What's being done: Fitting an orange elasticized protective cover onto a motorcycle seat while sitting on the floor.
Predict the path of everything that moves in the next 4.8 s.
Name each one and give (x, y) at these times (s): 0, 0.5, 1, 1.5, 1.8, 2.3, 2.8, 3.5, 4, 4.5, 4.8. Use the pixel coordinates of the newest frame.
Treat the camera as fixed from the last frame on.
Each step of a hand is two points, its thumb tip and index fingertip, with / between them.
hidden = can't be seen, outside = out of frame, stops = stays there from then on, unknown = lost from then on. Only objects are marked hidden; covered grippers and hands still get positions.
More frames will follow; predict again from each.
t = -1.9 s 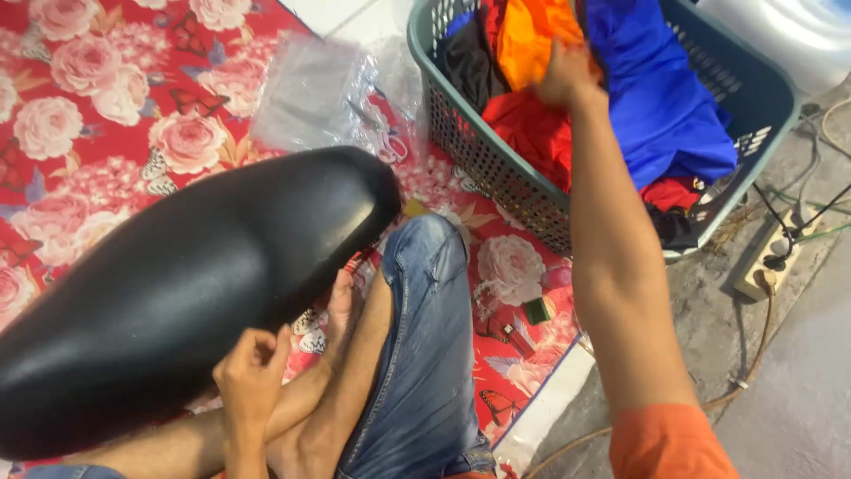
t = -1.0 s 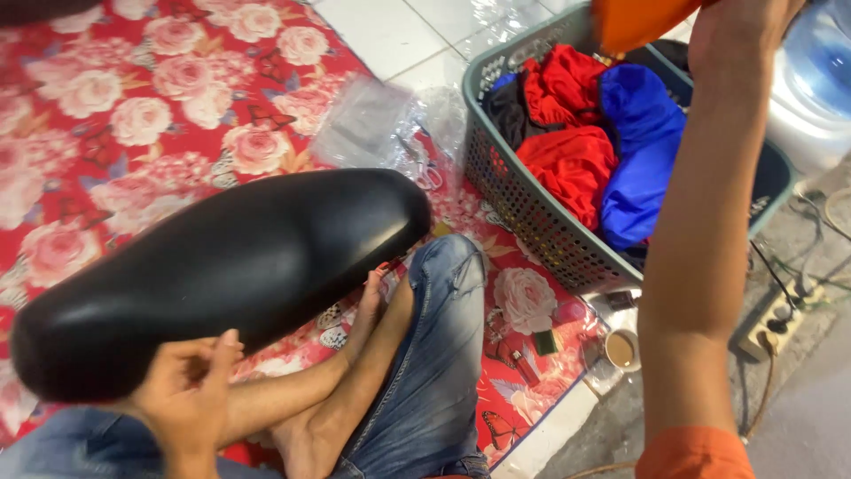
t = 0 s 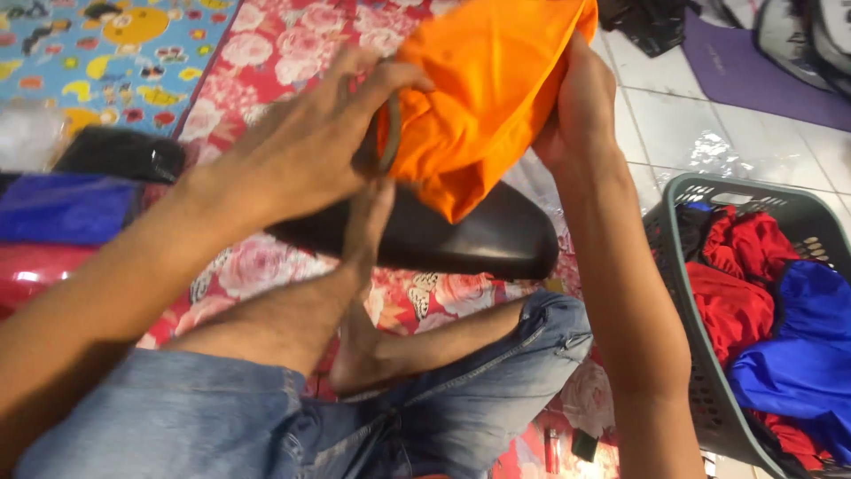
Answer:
orange elasticized seat cover: (479, 100) (442, 117) (399, 151) (419, 97) (372, 152) (392, 173) (410, 175) (419, 153) (416, 163) stops
left hand: (377, 170)/(414, 84) (271, 10)/(323, 21) outside unknown
right hand: (557, 25)/(549, 39) (496, 84)/(502, 83) (375, 187)/(420, 145) (492, 108)/(501, 105) (444, 164)/(442, 156) (409, 199)/(404, 183) (423, 189)/(421, 195) (432, 168)/(429, 175) (428, 177)/(427, 187) stops

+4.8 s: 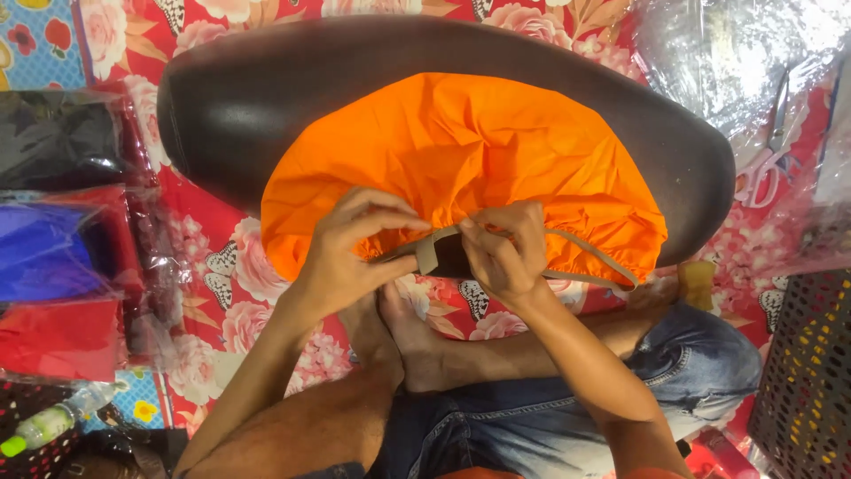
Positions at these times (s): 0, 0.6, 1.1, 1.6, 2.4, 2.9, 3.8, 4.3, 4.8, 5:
orange elasticized seat cover: (459, 160) (467, 162) (466, 160) (480, 165) (483, 163) (484, 173) (470, 176) (467, 170) (457, 172) (459, 177)
left hand: (417, 254)/(421, 224) (377, 237)/(391, 236) (448, 238)/(434, 235) (406, 227)/(419, 182) (420, 234)/(430, 197) (396, 204)/(398, 220) (320, 204)/(334, 218) (389, 206)/(393, 208) (374, 196)/(382, 209) (385, 208)/(391, 208)
right hand: (468, 212)/(465, 226) (473, 222)/(471, 235) (486, 209)/(483, 226) (475, 209)/(469, 213) (477, 209)/(475, 214) (494, 206)/(494, 224) (586, 178)/(574, 190) (528, 185)/(522, 192) (516, 184)/(512, 206) (516, 185)/(511, 202)

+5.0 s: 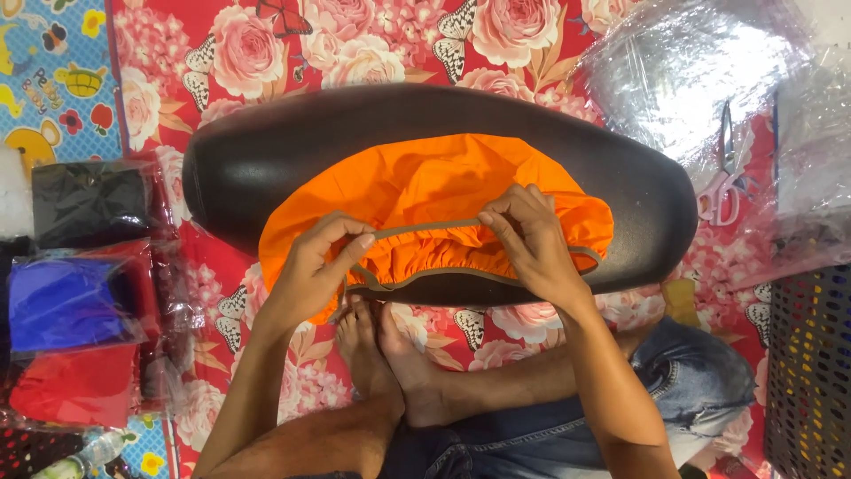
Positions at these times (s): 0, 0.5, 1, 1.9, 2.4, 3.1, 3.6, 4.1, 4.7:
orange elasticized seat cover: (433, 206) (436, 203) (430, 203) (420, 209) (412, 205) (422, 251) (413, 216) (418, 181) (426, 187)
left hand: (371, 237)/(377, 237) (354, 236)/(362, 254) (417, 241)/(416, 244) (323, 237)/(329, 255) (401, 235)/(404, 225) (364, 211)/(371, 221) (371, 185)/(359, 206) (325, 199)/(334, 206) (340, 198)/(337, 180)
right hand: (482, 210)/(481, 225) (492, 216)/(488, 229) (476, 234)/(480, 250) (545, 199)/(542, 216) (491, 207)/(489, 215) (527, 214)/(522, 225) (512, 181)/(511, 197) (536, 181)/(534, 189) (525, 174)/(524, 179)

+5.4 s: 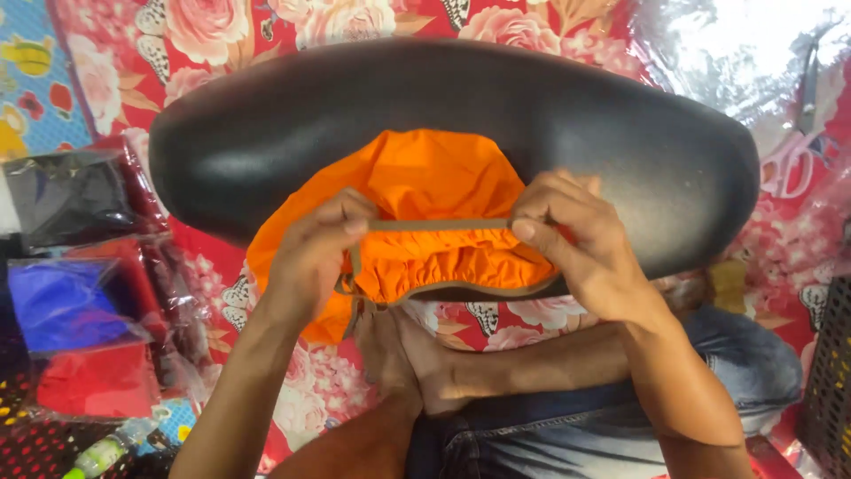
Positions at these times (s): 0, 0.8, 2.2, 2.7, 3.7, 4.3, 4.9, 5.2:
orange elasticized seat cover: (406, 220) (465, 255) (403, 238) (410, 235) (489, 207) (447, 211) (426, 216) (422, 217)
left hand: (360, 225)/(360, 244) (466, 295)/(469, 287) (378, 259)/(385, 257) (340, 243)/(367, 248) (339, 256)/(364, 276) (369, 238)/(371, 249) (353, 243)/(350, 245) (331, 248)/(337, 257)
right hand: (520, 217)/(524, 240) (531, 277)/(527, 287) (498, 227)/(492, 245) (517, 221)/(517, 222) (632, 229)/(611, 247) (560, 219)/(542, 226) (553, 219)/(543, 227) (560, 214)/(552, 228)

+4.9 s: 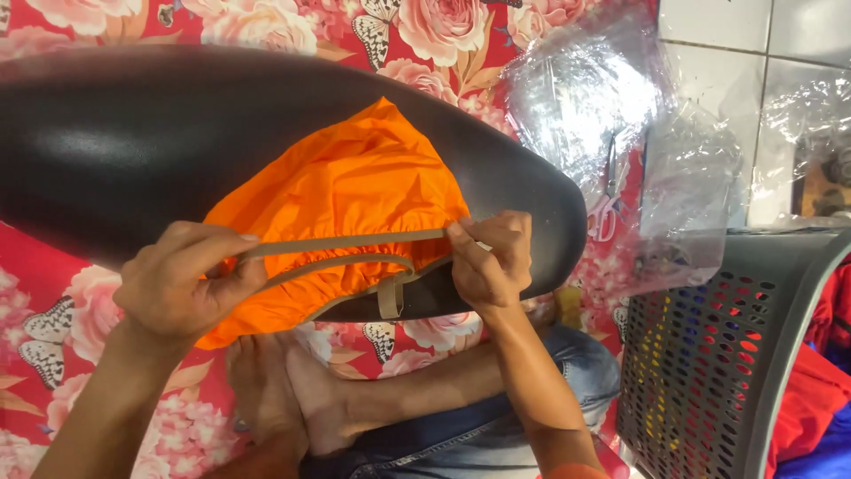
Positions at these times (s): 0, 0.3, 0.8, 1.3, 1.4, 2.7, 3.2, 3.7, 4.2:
orange elasticized seat cover: (346, 213) (340, 214) (347, 217) (339, 211) (340, 212) (382, 195) (423, 195) (396, 188) (388, 191)
left hand: (255, 238)/(252, 240) (225, 243)/(231, 254) (300, 244)/(315, 238) (291, 234)/(299, 242) (268, 221)/(274, 222) (322, 230)/(340, 238) (293, 243)/(285, 247) (236, 191)/(226, 219) (290, 220)/(291, 226)
right hand: (462, 223)/(454, 228) (466, 221)/(461, 231) (469, 220)/(463, 232) (431, 233)/(431, 244) (439, 224)/(432, 231) (445, 221)/(439, 238) (481, 222)/(471, 226) (478, 198)/(465, 215) (437, 217)/(439, 224)

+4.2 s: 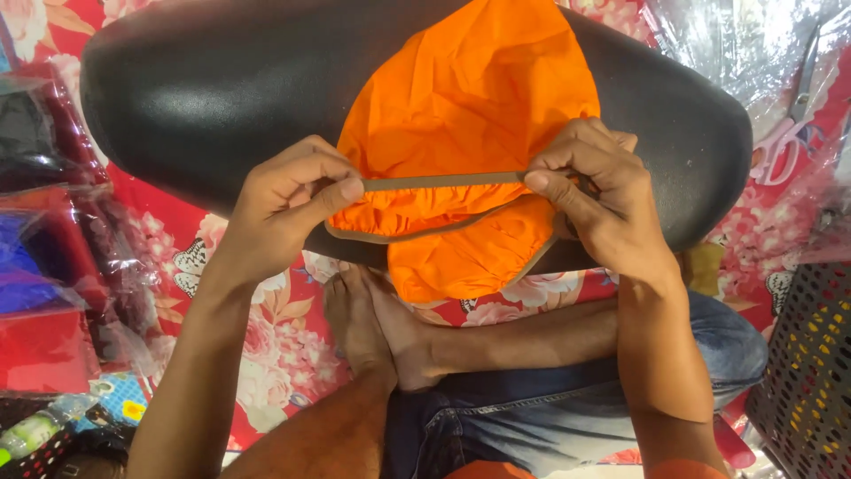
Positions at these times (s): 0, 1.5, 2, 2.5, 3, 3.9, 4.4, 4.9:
orange elasticized seat cover: (468, 146) (467, 143) (486, 140) (458, 148) (458, 147) (442, 148) (444, 138) (429, 144)
left hand: (360, 188)/(362, 194) (524, 413)/(453, 427) (459, 179)/(467, 185) (361, 170)/(366, 184) (306, 180)/(319, 197) (375, 183)/(383, 173) (445, 214)/(443, 201) (379, 155)/(381, 161)
right hand: (530, 175)/(532, 184) (551, 167)/(555, 181) (539, 185)/(534, 206) (582, 162)/(565, 185) (600, 152)/(585, 166) (505, 190)/(502, 185) (505, 229)/(494, 230) (479, 209)/(483, 196)

